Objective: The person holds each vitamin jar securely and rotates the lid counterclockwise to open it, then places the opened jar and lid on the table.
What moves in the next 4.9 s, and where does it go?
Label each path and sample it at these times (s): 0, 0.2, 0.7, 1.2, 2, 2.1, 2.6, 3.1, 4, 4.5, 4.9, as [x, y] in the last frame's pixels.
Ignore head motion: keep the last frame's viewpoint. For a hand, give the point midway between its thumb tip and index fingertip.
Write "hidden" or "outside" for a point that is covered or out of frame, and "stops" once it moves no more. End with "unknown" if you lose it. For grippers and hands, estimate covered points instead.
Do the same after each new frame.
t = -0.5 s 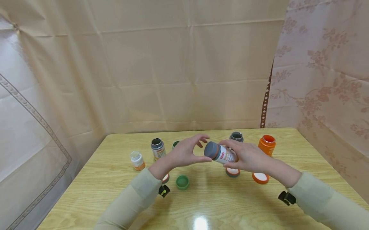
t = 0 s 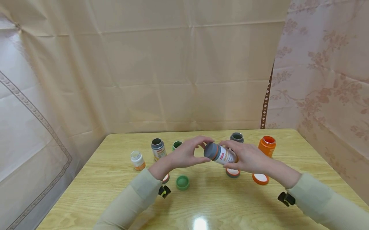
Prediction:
gray vitamin jar with white label: [225, 155] [225, 155] [225, 155] [224, 156] [225, 156] [225, 156] [225, 156] [224, 155] [220, 151] [217, 147] [213, 147]
gray lid with orange rim: [211, 151] [210, 150] [211, 151] [210, 152] [210, 151] [210, 151] [209, 151] [208, 149] [195, 150] [193, 158] [194, 165]
left hand: [212, 151] [213, 151] [213, 150] [213, 152] [212, 147] [213, 148] [213, 152] [211, 151] [199, 151] [195, 158] [197, 165]
right hand: [221, 156] [221, 157] [222, 157] [221, 158] [222, 157] [222, 157] [221, 157] [221, 157] [220, 153] [217, 149] [214, 149]

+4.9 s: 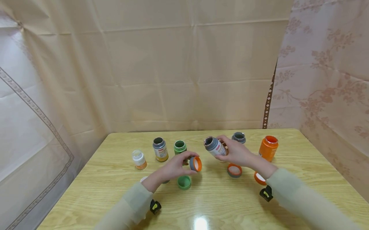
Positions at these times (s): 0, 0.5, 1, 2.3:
gray lid with orange rim: [195, 164] [201, 168] [202, 173] [203, 177]
left hand: [198, 164] [202, 169] [204, 173] [204, 176]

